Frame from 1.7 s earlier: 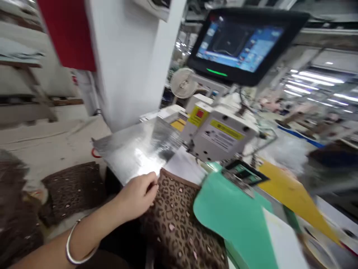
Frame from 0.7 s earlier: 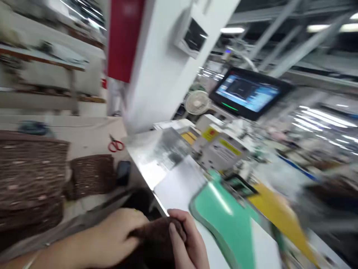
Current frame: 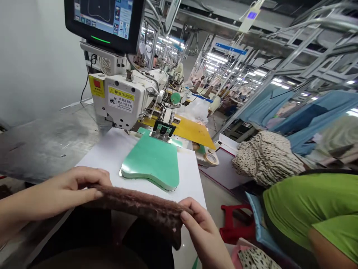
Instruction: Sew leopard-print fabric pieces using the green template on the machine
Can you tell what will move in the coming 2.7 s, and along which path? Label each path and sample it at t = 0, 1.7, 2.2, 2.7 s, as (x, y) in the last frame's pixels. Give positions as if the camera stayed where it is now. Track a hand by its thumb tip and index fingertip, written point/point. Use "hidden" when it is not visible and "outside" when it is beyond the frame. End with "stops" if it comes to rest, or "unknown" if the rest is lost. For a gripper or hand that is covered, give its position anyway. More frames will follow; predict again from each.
leopard-print fabric piece with brown backing: (143, 209) (151, 186) (122, 164) (141, 180)
right hand: (177, 205)/(174, 211) (177, 155)/(178, 155) (177, 151)/(180, 156) (182, 152)/(183, 154)

